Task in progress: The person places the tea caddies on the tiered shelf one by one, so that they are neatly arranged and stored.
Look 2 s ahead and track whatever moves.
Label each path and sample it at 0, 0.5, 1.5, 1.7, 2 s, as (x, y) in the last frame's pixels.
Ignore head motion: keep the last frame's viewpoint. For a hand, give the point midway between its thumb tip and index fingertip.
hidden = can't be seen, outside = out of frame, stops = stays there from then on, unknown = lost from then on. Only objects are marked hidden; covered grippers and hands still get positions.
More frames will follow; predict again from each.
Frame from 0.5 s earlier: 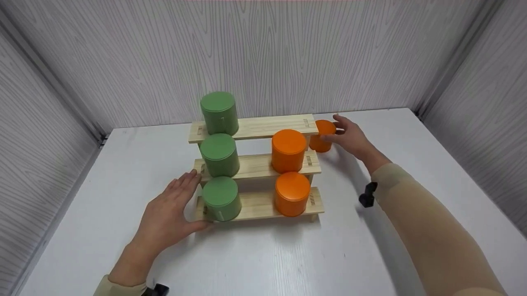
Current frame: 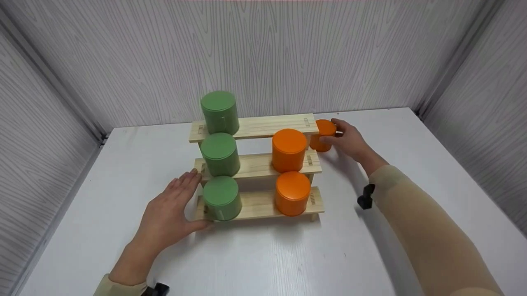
orange tea caddy: (323, 136) (323, 136) (331, 131) (333, 128) (336, 120)
right hand: (322, 124) (322, 125) (330, 120) (332, 116) (336, 109)

